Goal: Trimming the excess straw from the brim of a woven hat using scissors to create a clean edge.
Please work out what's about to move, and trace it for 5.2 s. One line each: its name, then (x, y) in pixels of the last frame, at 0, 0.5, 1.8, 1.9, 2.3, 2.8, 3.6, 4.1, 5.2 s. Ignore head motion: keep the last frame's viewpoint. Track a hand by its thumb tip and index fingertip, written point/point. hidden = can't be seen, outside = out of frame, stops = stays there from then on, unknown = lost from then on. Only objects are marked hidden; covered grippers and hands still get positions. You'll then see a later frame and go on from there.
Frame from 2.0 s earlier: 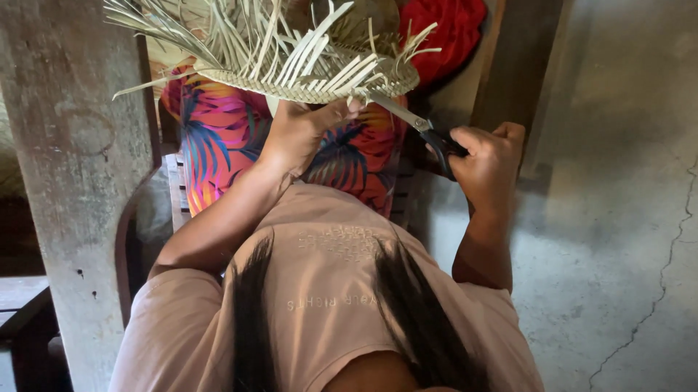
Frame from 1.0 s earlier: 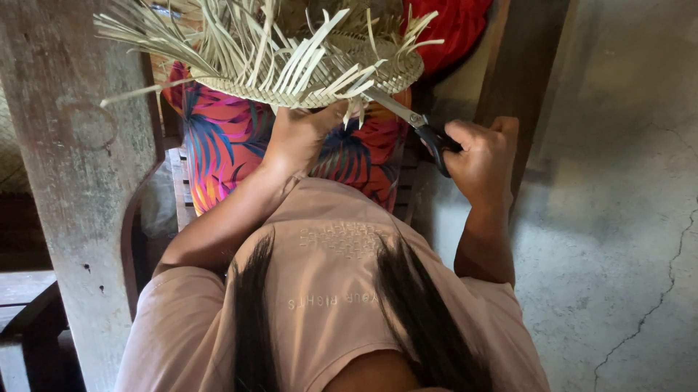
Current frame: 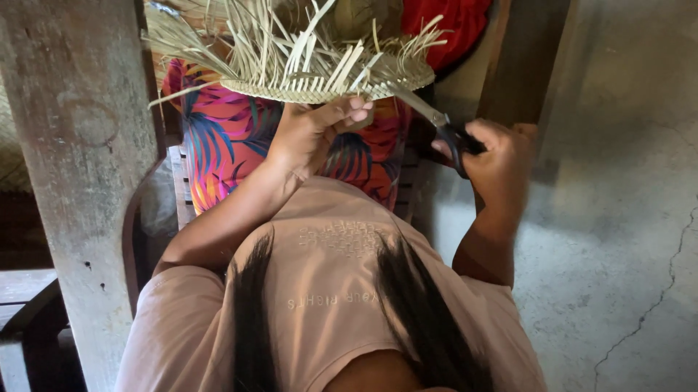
woven straw hat: (325, 65) (327, 70) (323, 71) (323, 71) (334, 72) (330, 77) stops
black-handled scissors: (441, 121) (432, 128) (426, 125) (428, 122) (436, 129) (437, 129) (428, 130) stops
left hand: (356, 110)/(350, 89) (363, 112)/(356, 95) (360, 111)/(358, 96) (354, 103)/(356, 95) (356, 106)/(360, 105) (363, 116)/(364, 109) stops
right hand: (430, 145)/(461, 147) (456, 139)/(467, 159) (462, 146)/(468, 162) (438, 143)/(467, 159) (440, 144)/(469, 162) (474, 148)/(469, 162) (446, 145)/(464, 164) (427, 154)/(464, 168) (436, 155)/(462, 169)

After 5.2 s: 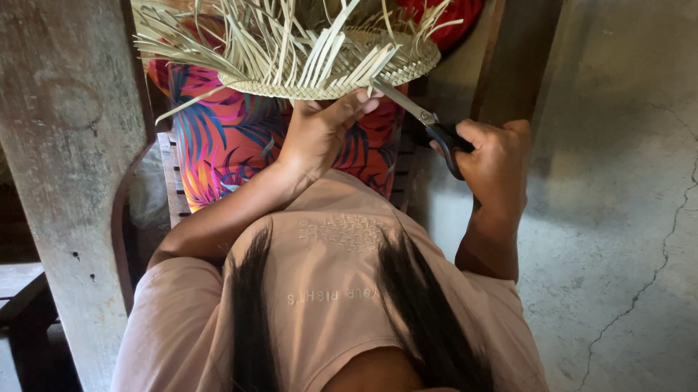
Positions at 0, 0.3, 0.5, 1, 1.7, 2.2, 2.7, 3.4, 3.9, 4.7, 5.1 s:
woven straw hat: (327, 60) (326, 60) (326, 60) (327, 63) (331, 64) (340, 69) (354, 75) (364, 85) (367, 85) (364, 83) (361, 81)
black-handled scissors: (428, 119) (425, 119) (423, 119) (422, 120) (443, 121) (468, 75) (452, 100) (474, 94) (480, 96) (477, 92) (476, 89)
left hand: (365, 101)/(365, 91) (365, 105)/(353, 77) (365, 106)/(351, 77) (363, 93)/(369, 101) (352, 95)/(361, 97) (340, 116)/(339, 111) (351, 124)/(348, 124) (356, 141)/(351, 141) (367, 146)/(372, 142) (388, 150)/(387, 134) (377, 140)/(382, 137)
right hand: (437, 140)/(463, 154) (453, 136)/(459, 152) (452, 139)/(460, 152) (421, 152)/(460, 163) (441, 139)/(472, 151) (419, 104)/(414, 99) (381, 116)/(399, 115) (413, 111)/(424, 116) (417, 112)/(423, 121) (410, 118)/(418, 124) (419, 112)/(423, 121)

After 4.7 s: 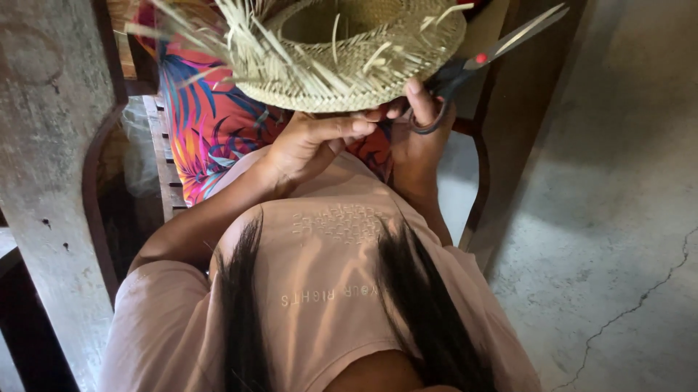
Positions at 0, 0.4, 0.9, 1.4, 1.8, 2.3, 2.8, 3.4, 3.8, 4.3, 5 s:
woven straw hat: (347, 44) (341, 40) (334, 44) (327, 49) (325, 47) (322, 48) (329, 51) stops
black-handled scissors: (479, 60) (476, 55) (437, 147) (436, 140) (433, 140) (431, 140) (427, 141) (432, 132) (429, 127) (430, 121) (434, 130)
left hand: (370, 123)/(371, 106) (357, 111)/(364, 108) (370, 109)/(370, 99) (372, 117)/(366, 98) (367, 118)/(364, 101) (365, 117)/(362, 104) (372, 124)/(369, 110) (370, 119)/(378, 114) stops
right hand: (401, 88)/(410, 96) (409, 81)/(414, 91) (425, 181)/(465, 173) (431, 169)/(469, 168) (428, 169)/(465, 169) (434, 166)/(461, 169) (420, 169)/(455, 171) (448, 148)/(469, 164) (457, 139)/(463, 162) (424, 149)/(458, 162) (441, 148)/(466, 163)

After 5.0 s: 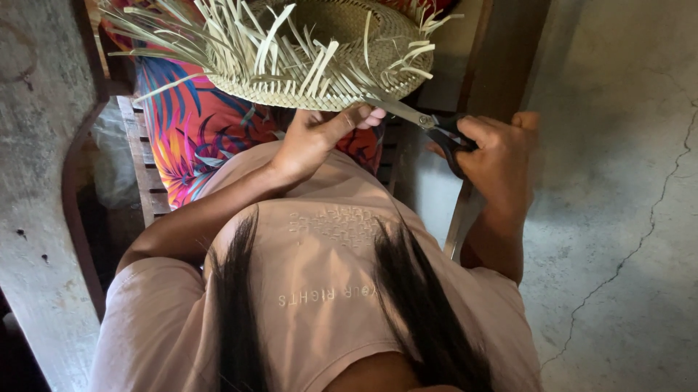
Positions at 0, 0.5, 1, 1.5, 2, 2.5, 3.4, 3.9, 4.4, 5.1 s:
woven straw hat: (320, 51) (319, 51) (315, 51) (316, 51) (314, 53) (314, 56) (329, 53) (343, 29) (353, 31) (341, 42)
black-handled scissors: (428, 121) (427, 121) (427, 135) (437, 128) (428, 123) (427, 125) (443, 68) (465, 49) (453, 62) (459, 65)
left hand: (362, 115)/(370, 112) (364, 116)/(372, 114) (364, 110)/(370, 103) (359, 114)/(366, 108) (362, 115)/(370, 115) (361, 122)/(368, 118) (344, 101)/(355, 100) (297, 109)/(294, 115) (290, 106)/(280, 112) (282, 109)/(265, 118)
right hand: (434, 138)/(460, 151) (445, 137)/(458, 149) (421, 157)/(461, 154) (438, 147)/(471, 153) (453, 136)/(460, 145) (467, 133)/(464, 153) (435, 85)/(411, 98) (394, 73)/(399, 76) (387, 80)/(402, 89) (409, 98)/(397, 86)

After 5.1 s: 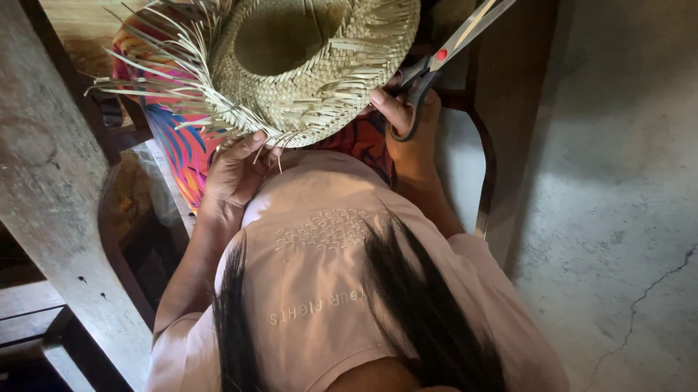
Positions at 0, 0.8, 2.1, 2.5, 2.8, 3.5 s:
woven straw hat: (305, 60) (289, 60) (265, 59) (265, 61) (283, 66) (302, 65)
black-handled scissors: (440, 56) (418, 44) (399, 73) (413, 90) (415, 80) (416, 64)
left hand: (262, 137)/(247, 150) (298, 113)/(321, 101) (332, 119)/(342, 88) (324, 110)/(335, 79) (313, 102)/(350, 79) (320, 101)/(353, 71)
right hand: (392, 100)/(374, 92) (359, 82)/(369, 76) (403, 67)/(408, 83) (371, 77)/(393, 82) (370, 73)/(395, 64) (419, 67)/(420, 78)

